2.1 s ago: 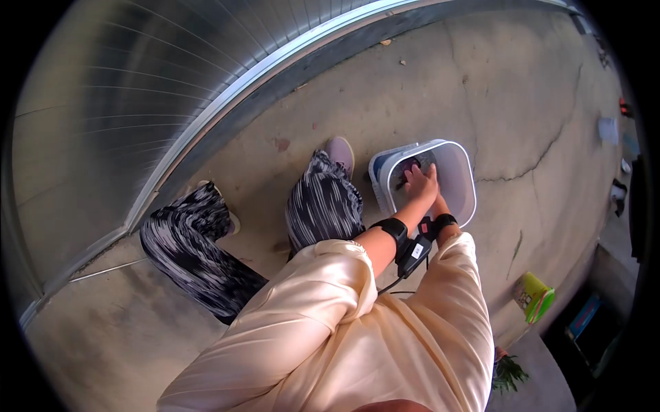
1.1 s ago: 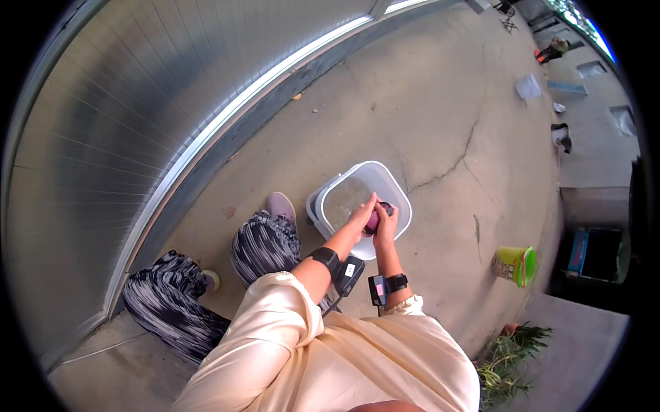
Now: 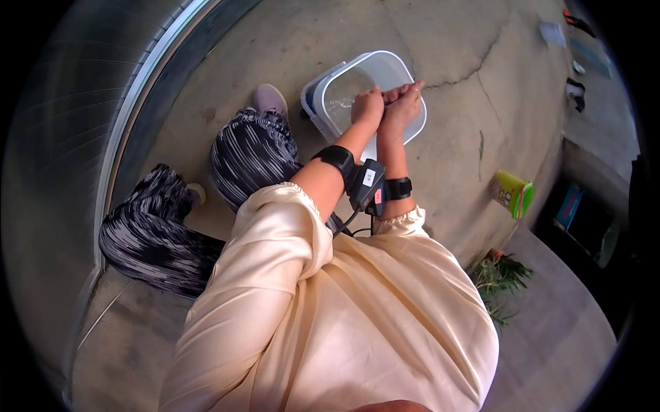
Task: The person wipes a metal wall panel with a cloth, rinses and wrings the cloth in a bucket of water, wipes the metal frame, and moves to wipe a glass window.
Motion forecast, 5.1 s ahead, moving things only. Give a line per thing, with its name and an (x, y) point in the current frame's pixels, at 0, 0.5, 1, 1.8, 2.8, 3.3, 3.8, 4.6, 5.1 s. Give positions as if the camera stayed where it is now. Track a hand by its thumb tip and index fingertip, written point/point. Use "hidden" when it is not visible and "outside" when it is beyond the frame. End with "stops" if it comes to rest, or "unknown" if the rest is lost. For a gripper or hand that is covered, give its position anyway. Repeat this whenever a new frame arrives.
maroon cloth with black straps: (390, 98) (395, 101) (430, 85) (196, 165) (268, 152) (243, 164) (199, 212) (243, 136) (249, 94)
left hand: (372, 86)/(378, 97) (384, 87)/(382, 96) (427, 88)/(429, 54) unknown
right hand: (425, 83)/(405, 92) (427, 87)/(408, 91) (448, 98)/(451, 84) (388, 69)/(368, 37) (267, 114)/(255, 115) (302, 110)/(290, 76) (290, 203)/(250, 162) (301, 82)/(308, 72) (309, 41)/(247, 55)

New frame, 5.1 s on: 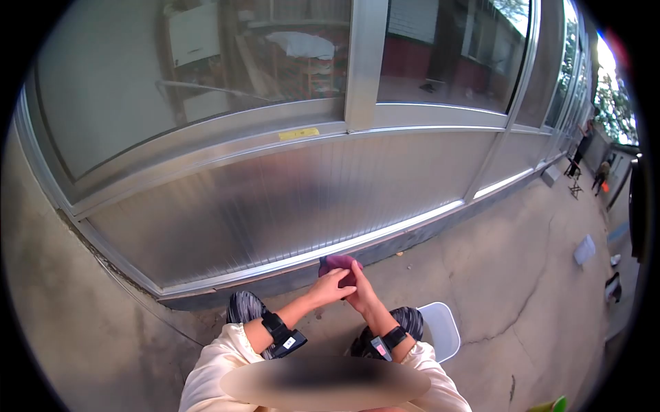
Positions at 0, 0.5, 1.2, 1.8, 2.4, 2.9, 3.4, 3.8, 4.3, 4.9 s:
maroon cloth with black straps: (338, 270) (386, 13) (375, 168) (369, 141) (412, 153) (324, 174) (348, 164) (355, 162) (359, 152) (361, 159)
left hand: (349, 283)/(346, 267) (313, 268)/(316, 262) (314, 276)/(317, 270) unknown
right hand: (358, 262)/(342, 261) (372, 29)/(386, 20) (380, 165)/(387, 160) (368, 154)/(366, 136) (412, 148)/(415, 142) (309, 187)/(319, 168) (338, 171)/(355, 156) (346, 167)/(363, 151) (347, 167)/(362, 145) (352, 169)/(368, 147)

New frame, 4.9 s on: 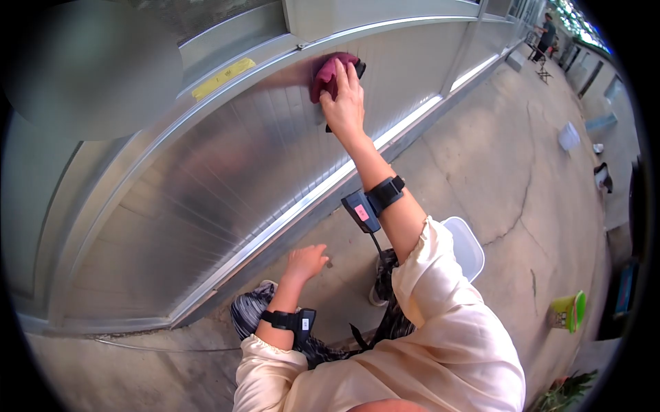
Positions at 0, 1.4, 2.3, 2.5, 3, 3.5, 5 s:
maroon cloth with black straps: (334, 76) (359, 70) (294, 104) (314, 158) (303, 149) (299, 185) (306, 201)
left hand: (327, 258)/(323, 248) (328, 259)/(323, 251) (324, 261)/(318, 257) (313, 268)/(309, 268) (295, 260)/(292, 257) (292, 259)/(288, 254) (295, 256)/(287, 250)
right hand: (324, 93)/(339, 59) (352, 75)/(368, 59) (288, 122)/(301, 94) (307, 168)/(317, 150) (294, 159)/(310, 136) (296, 197)/(297, 180) (309, 206)/(303, 198)

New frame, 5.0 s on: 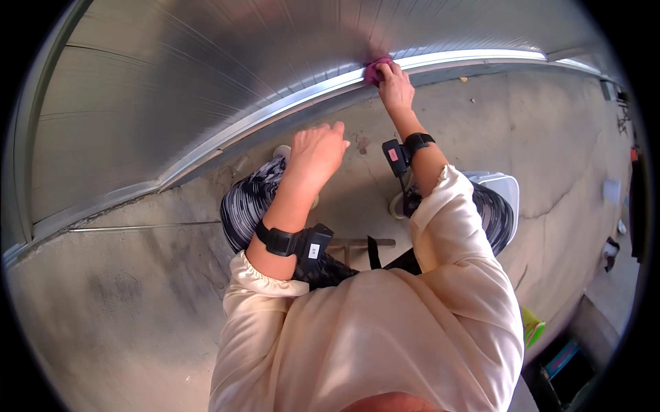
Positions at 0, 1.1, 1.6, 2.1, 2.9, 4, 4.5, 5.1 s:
maroon cloth with black straps: (378, 72) (326, 90) (322, 95) (312, 99) (301, 104) (283, 99) (291, 102) (273, 104)
left hand: (345, 144)/(337, 131) (320, 142)/(318, 142) (315, 143)/(316, 142) (311, 147)/(312, 147) (305, 148)/(308, 148) (296, 128)/(299, 120) (310, 131)/(313, 121) (314, 133)/(317, 118)
right hand: (380, 79)/(376, 67) (327, 82)/(336, 79) (322, 84)/(335, 85) (310, 86)/(322, 86) (301, 95)/(315, 94) (280, 91)/(291, 91) (287, 90)/(298, 89) (268, 93)/(282, 94)

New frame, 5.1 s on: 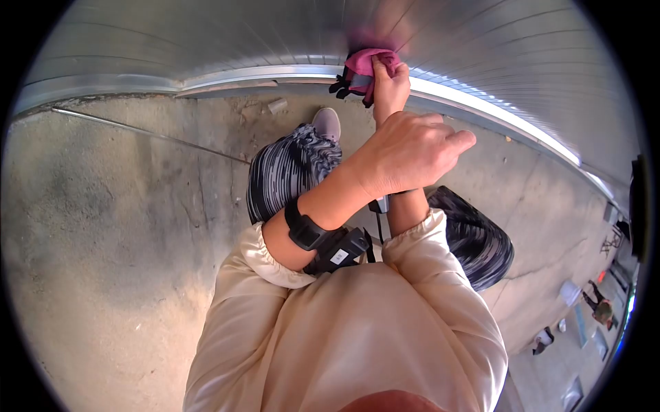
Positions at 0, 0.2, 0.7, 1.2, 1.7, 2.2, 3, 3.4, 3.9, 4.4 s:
maroon cloth with black straps: (368, 71) (359, 84) (358, 97) (346, 83) (400, 122) (442, 190) (536, 253) (480, 196) (474, 214) (458, 174)
white square bucket with blue label: (511, 250) (511, 250) (511, 250) (511, 250) (511, 250) (511, 250) (511, 250) (511, 250) (493, 317) (487, 343)
left hand: (450, 147)/(466, 139) (448, 147)/(465, 139) (465, 151)/(477, 149) (457, 143)/(470, 136) (497, 154)/(504, 139) (514, 375)/(526, 371) (556, 247)/(558, 237) (488, 186)/(513, 184) (484, 207)/(493, 193) (469, 174)/(460, 161)
right hand: (373, 59)/(380, 67) (366, 68)/(375, 75) (359, 84)/(374, 80) (349, 69)/(362, 76) (396, 93)/(401, 91) (461, 187)/(459, 175) (534, 348)/(546, 333) (453, 289)/(441, 283) (449, 286)/(443, 277) (466, 299)/(472, 298)

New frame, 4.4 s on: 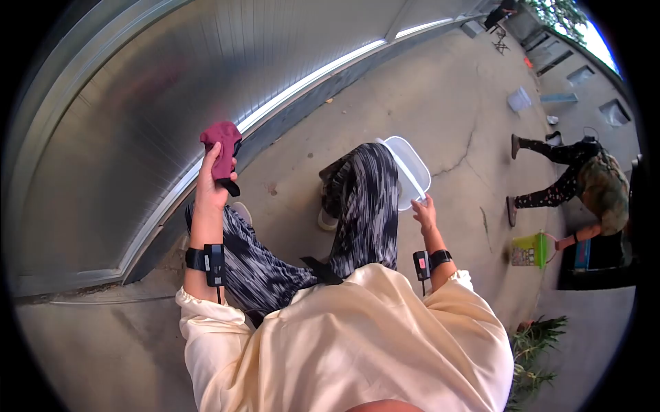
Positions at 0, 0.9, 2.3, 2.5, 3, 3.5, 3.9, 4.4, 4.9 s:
maroon cloth with black straps: (222, 149) (250, 152) (311, 209) (317, 215) (341, 132) (189, 295) (362, 60) (396, 12) (445, 13)
white square bucket with blue label: (404, 174) (386, 174) (383, 119) (387, 125) (408, 150) (480, 158) (514, 150) (507, 98) (471, 69)
left hand: (216, 142)/(221, 145) (245, 140)/(250, 144) (305, 208)/(303, 210) (313, 209)/(311, 211) (339, 125)/(332, 129) (181, 292)/(167, 291) (371, 55)/(350, 62) (401, 7)/(385, 9) (451, 8)/(440, 7)
right hand: (413, 199)/(420, 194) (424, 189)/(422, 182) (374, 183)/(380, 182) (373, 184)/(375, 185) (383, 181)/(383, 185) (455, 183)/(453, 191) (500, 173)/(499, 183) (504, 117)/(505, 123) (469, 81)/(470, 88)

